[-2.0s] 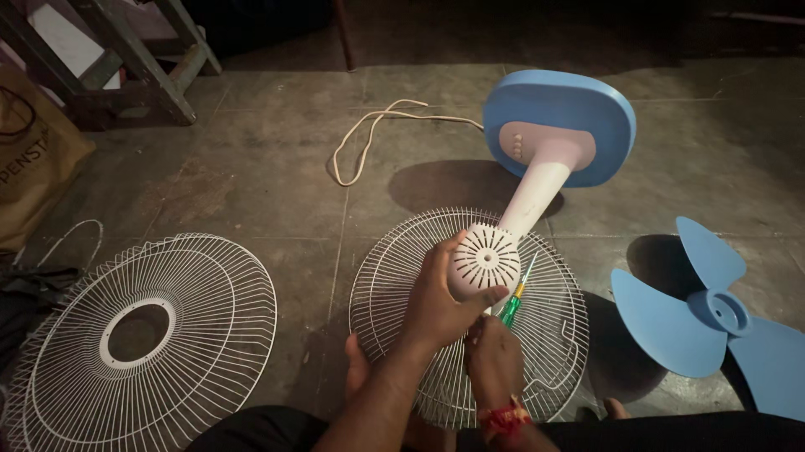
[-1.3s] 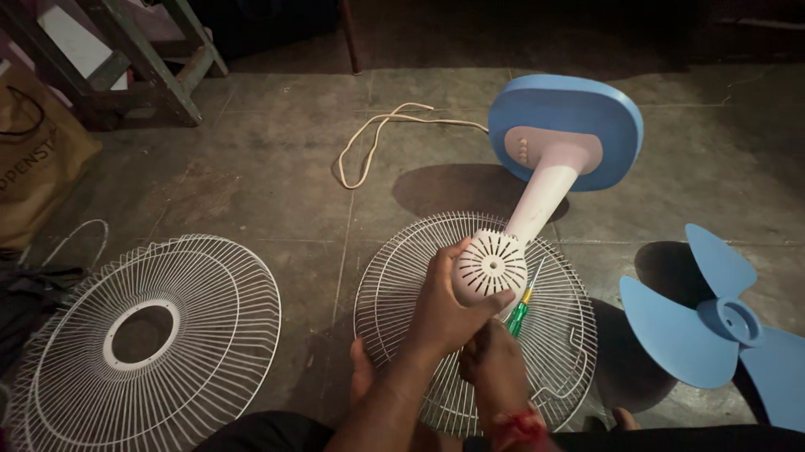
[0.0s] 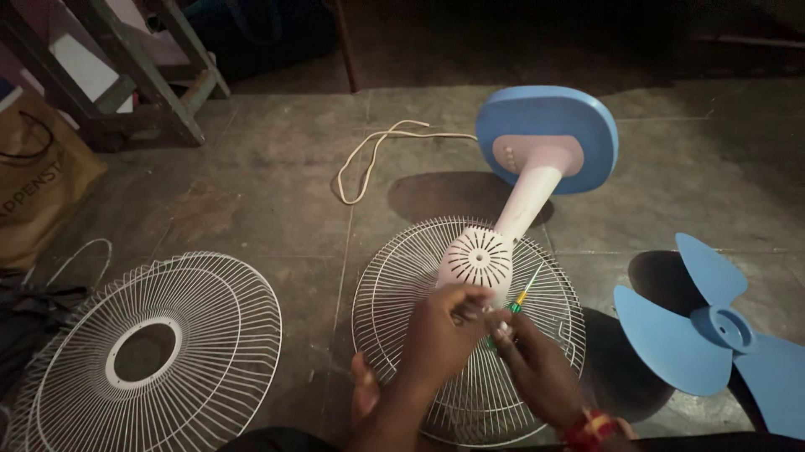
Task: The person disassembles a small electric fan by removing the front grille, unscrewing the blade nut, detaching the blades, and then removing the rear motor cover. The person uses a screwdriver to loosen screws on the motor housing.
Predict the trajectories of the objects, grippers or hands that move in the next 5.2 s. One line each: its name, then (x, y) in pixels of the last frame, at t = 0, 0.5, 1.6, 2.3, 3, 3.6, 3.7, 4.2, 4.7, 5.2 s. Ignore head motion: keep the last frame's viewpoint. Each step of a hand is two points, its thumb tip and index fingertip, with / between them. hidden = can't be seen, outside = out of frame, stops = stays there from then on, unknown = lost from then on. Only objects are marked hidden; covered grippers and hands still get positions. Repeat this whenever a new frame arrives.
white vented motor cover: (475, 267) (475, 267) (475, 267) (480, 261) (471, 237) (373, 236) (337, 250) (303, 291) (306, 291) (308, 296)
small white oscillation knob: (502, 331) (565, 290) (739, 321) stops
left hand: (496, 316)/(488, 300) (525, 341)/(509, 314) (512, 348)/(481, 343) (497, 302)/(453, 241) (484, 291)/(432, 219) (354, 235)/(353, 240) (330, 245)/(320, 254) (344, 292)/(273, 310) (369, 265)/(297, 266) (434, 314)/(380, 275)
right hand: (494, 333)/(487, 317) (560, 302)/(564, 299) (717, 283)/(726, 277) (514, 285)/(510, 246) (517, 296)/(520, 234) (539, 278)/(544, 241) (535, 286)/(545, 253) (525, 309)/(520, 286) (504, 321)/(518, 306) (502, 323)/(516, 294)

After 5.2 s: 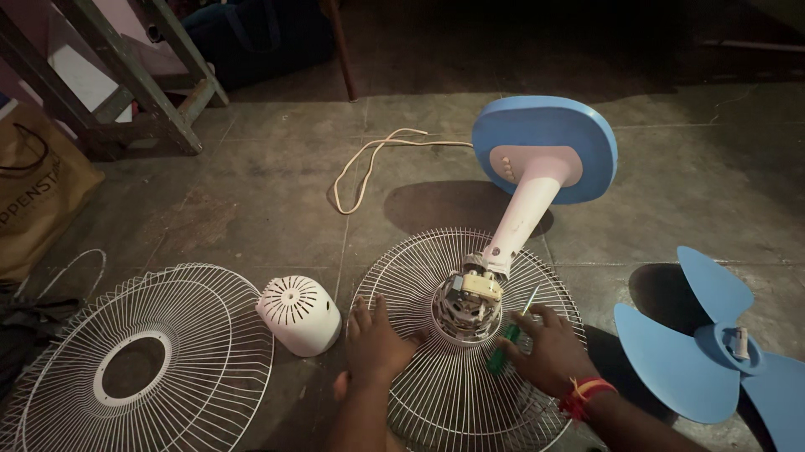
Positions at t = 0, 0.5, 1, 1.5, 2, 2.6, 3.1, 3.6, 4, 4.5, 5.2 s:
green-handled screwdriver: (512, 333) (523, 323) (531, 335) (540, 327) (534, 340) (534, 340) (534, 340) (533, 323) (538, 343) (537, 411) (521, 407)
fan body with blue base and rear grille: (498, 252) (495, 248) (493, 257) (496, 254) (497, 258) (490, 258) (492, 265) (485, 266) (483, 266) (491, 256) (496, 254)
left hand: (429, 333)/(374, 292) (437, 351)/(380, 313) (447, 373)/(388, 337) (435, 372)/(393, 345) (477, 327)/(466, 307) (476, 331)/(473, 293) (469, 326)/(462, 286) (466, 323)/(456, 289) (462, 327)/(473, 283) (485, 322)/(485, 283) (482, 314)/(487, 285)
right hand: (498, 343)/(512, 312) (521, 340)/(518, 308) (523, 335)/(524, 315) (534, 336)/(541, 296) (526, 313)/(513, 290) (513, 320)/(499, 290) (516, 333)/(533, 292) (538, 331)/(540, 309) (548, 321)/(538, 328) (544, 416)/(544, 389) (518, 416)/(519, 395)

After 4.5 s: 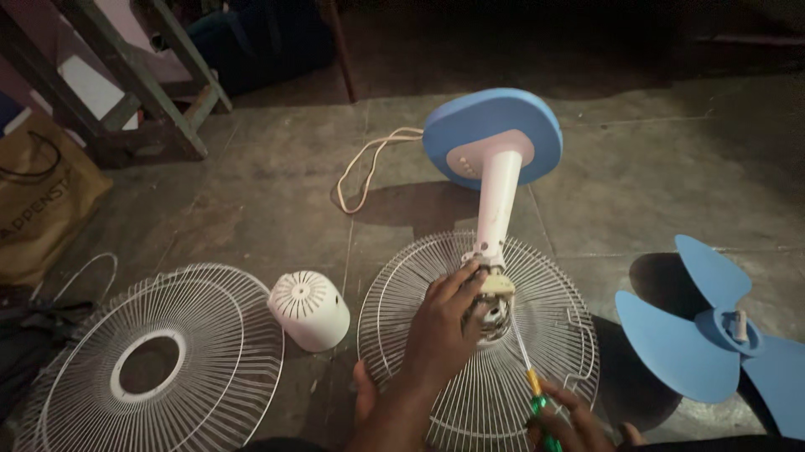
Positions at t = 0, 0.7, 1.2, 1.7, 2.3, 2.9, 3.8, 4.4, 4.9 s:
green-handled screwdriver: (536, 392) (521, 390) (520, 381) (516, 381) (544, 349) (499, 350) (517, 344) (500, 366) (507, 349)
left hand: (486, 311)/(485, 274) (483, 303)/(487, 275) (477, 304)/(486, 278) (474, 304)/(483, 277) (480, 307)/(488, 281) (476, 308)/(496, 312) (474, 346)/(476, 341) (487, 370)/(480, 377) (463, 352)/(468, 349)
right hand: (547, 404)/(546, 378) (521, 404)/(522, 385) (529, 399)/(522, 379) (528, 403)/(519, 377) (545, 372)/(547, 361) (511, 373)/(498, 356) (532, 367)/(523, 345) (514, 391)/(502, 352) (530, 377)/(524, 344)

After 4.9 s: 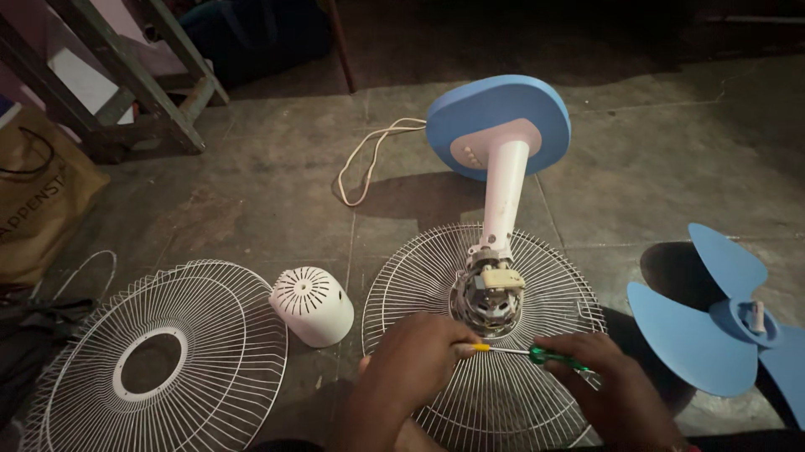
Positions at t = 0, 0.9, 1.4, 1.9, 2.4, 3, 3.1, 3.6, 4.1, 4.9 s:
green-handled screwdriver: (528, 353) (523, 360) (528, 361) (532, 367) (527, 364) (525, 363) (525, 365) (527, 370) (527, 367) (531, 372)
left hand: (474, 350)/(478, 346) (491, 357)/(498, 343) (501, 360)/(493, 364) (507, 363)/(503, 359) (504, 364)/(495, 371) (501, 364)/(491, 359) (502, 363)/(492, 360) (498, 364)/(486, 374) (507, 364)/(483, 368) (508, 369)/(501, 367)
right hand: (542, 375)/(535, 341) (535, 391)/(528, 354) (539, 382)/(531, 344) (538, 382)/(527, 353) (535, 383)/(528, 349) (532, 381)/(524, 349) (532, 382)/(522, 352) (533, 390)/(528, 356) (537, 392)/(531, 354) (537, 390)/(533, 360)

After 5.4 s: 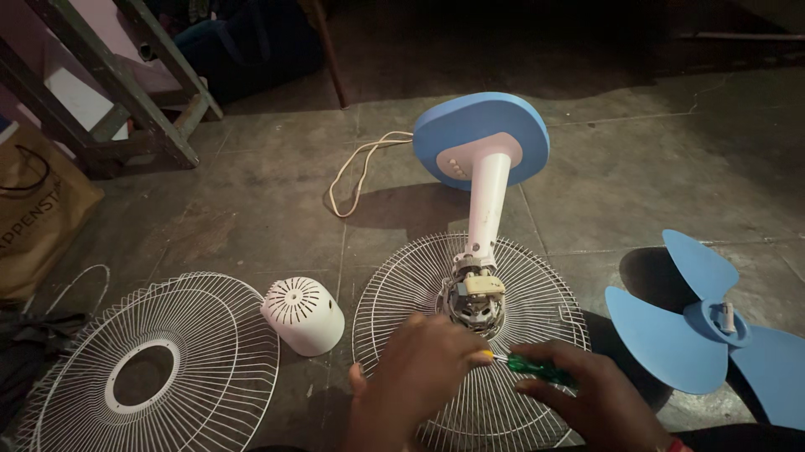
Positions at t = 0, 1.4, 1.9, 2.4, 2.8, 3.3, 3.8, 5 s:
green-handled screwdriver: (508, 360) (487, 342) (488, 346) (497, 349) (499, 351) (497, 342) (473, 381) (496, 364)
left hand: (486, 357)/(482, 356) (474, 319)/(482, 318) (470, 318)/(477, 322) (476, 321)/(488, 324) (481, 318)/(492, 323) (476, 310)/(496, 307) (407, 299)/(420, 343) (455, 300)/(453, 293)
right hand: (517, 384)/(511, 353) (500, 361)/(494, 350) (499, 359)/(489, 355) (508, 357)/(506, 358) (515, 355)/(512, 365) (510, 359)/(507, 357) (480, 399)/(486, 377) (502, 376)/(502, 359)

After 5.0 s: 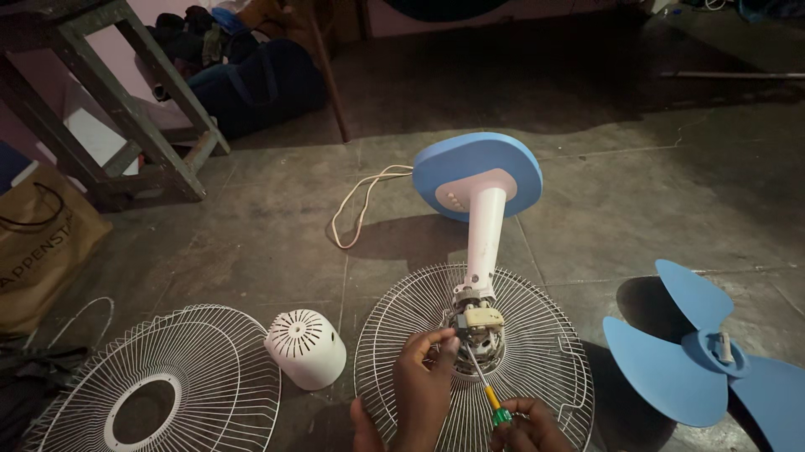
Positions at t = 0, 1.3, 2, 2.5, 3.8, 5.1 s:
green-handled screwdriver: (497, 408) (501, 409) (496, 411) (510, 407) (523, 419) (520, 415)
left hand: (453, 343)/(452, 335) (458, 338)/(455, 308) (427, 339)/(397, 320) (469, 400)/(404, 353) (513, 389)/(520, 391) (518, 384)/(503, 374)
right hand: (503, 421)/(503, 402) (506, 420)/(508, 406) (516, 419)/(503, 410) (511, 422)/(517, 408) (529, 438)/(527, 414) (509, 416)/(513, 418)

